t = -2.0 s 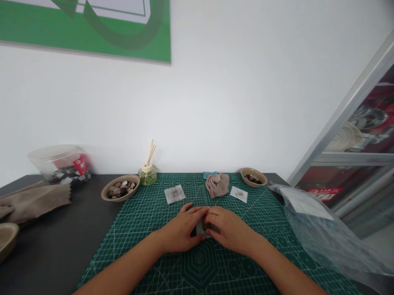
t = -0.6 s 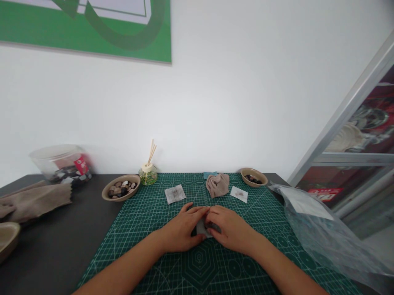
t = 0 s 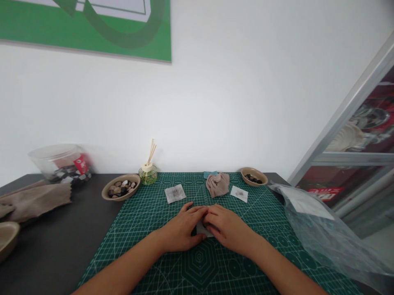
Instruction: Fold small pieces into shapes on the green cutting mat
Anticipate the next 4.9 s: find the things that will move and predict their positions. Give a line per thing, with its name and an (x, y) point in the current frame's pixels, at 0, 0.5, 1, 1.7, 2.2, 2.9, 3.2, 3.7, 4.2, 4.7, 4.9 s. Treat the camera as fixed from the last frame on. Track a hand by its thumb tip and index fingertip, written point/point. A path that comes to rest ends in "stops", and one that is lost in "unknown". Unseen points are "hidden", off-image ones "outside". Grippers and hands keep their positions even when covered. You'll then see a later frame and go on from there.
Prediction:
left hand: (205, 238)/(215, 214) (204, 239)/(214, 214) (203, 238)/(215, 216) (203, 238)/(214, 215) (204, 239)/(215, 216) (203, 238)/(214, 212) (202, 237)/(214, 212) (202, 237)/(214, 213) (198, 236)/(214, 214) (194, 236)/(213, 212) (194, 237)/(213, 213)

